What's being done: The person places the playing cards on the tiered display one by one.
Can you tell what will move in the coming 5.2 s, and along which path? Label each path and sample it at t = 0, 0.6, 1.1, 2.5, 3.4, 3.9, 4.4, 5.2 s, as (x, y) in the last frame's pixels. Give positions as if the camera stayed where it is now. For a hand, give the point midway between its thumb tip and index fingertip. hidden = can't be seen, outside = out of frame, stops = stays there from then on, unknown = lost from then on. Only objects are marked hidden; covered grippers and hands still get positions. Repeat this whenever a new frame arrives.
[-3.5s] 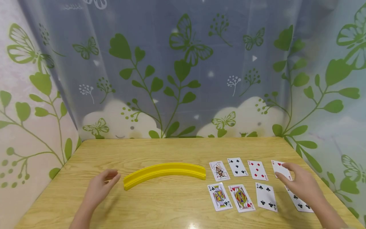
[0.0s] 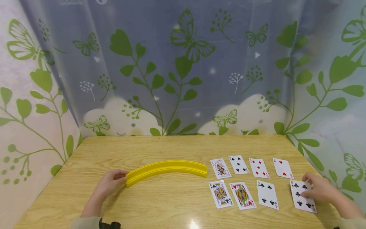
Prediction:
six of clubs playing card: (303, 196) (298, 190) (287, 181) (234, 164) (208, 160) (196, 161) (184, 160) (163, 162)
right hand: (295, 184) (297, 176) (288, 169) (240, 155) (214, 150) (201, 151) (190, 151) (171, 153)

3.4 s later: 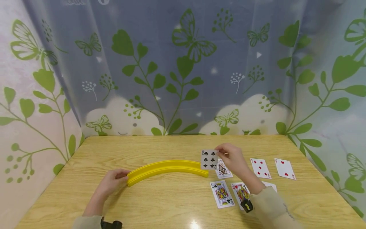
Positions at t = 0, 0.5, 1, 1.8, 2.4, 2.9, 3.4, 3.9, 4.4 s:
six of clubs playing card: (209, 160) (197, 161) (186, 160) (164, 162) (151, 162) (143, 161) (139, 163) stops
right hand: (215, 150) (203, 151) (192, 151) (172, 152) (160, 152) (151, 152) (147, 154) stops

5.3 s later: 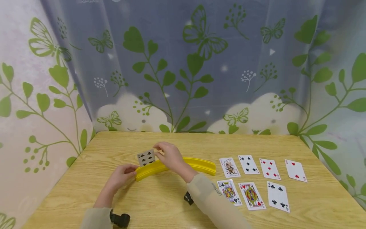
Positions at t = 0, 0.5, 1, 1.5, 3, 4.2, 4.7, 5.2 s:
right hand: (156, 149) (165, 151) (181, 153) (204, 153) (267, 158) (285, 158) (290, 161) (290, 165)

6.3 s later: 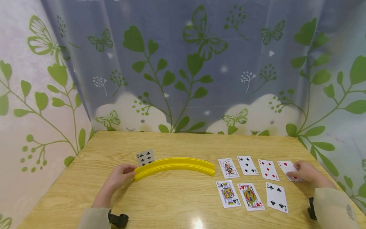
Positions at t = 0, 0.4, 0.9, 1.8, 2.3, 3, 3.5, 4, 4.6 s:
two of hearts playing card: (290, 171) (287, 170) (287, 169) (289, 167) (290, 166) (267, 165) (244, 162) (221, 159) (198, 157)

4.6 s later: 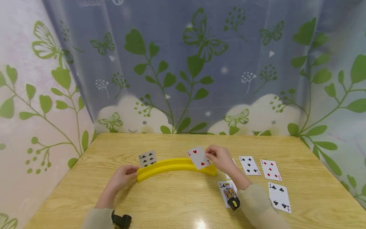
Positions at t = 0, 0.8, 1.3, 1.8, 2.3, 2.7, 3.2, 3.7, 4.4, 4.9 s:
two of hearts playing card: (200, 158) (167, 160) (156, 161) (150, 164) stops
right hand: (204, 153) (175, 155) (166, 156) (160, 158) (160, 158) (160, 160) (160, 162) (160, 162) (169, 158) (192, 157)

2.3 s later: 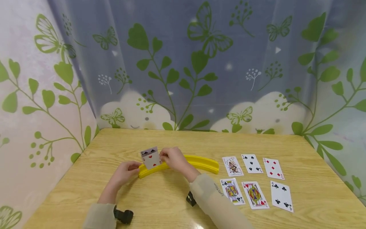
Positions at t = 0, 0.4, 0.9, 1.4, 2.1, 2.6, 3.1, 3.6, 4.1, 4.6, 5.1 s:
right hand: (162, 155) (162, 157) (162, 159) (162, 159) (171, 155) (195, 154) (225, 155) (248, 156) (261, 158) (267, 155) (271, 156)

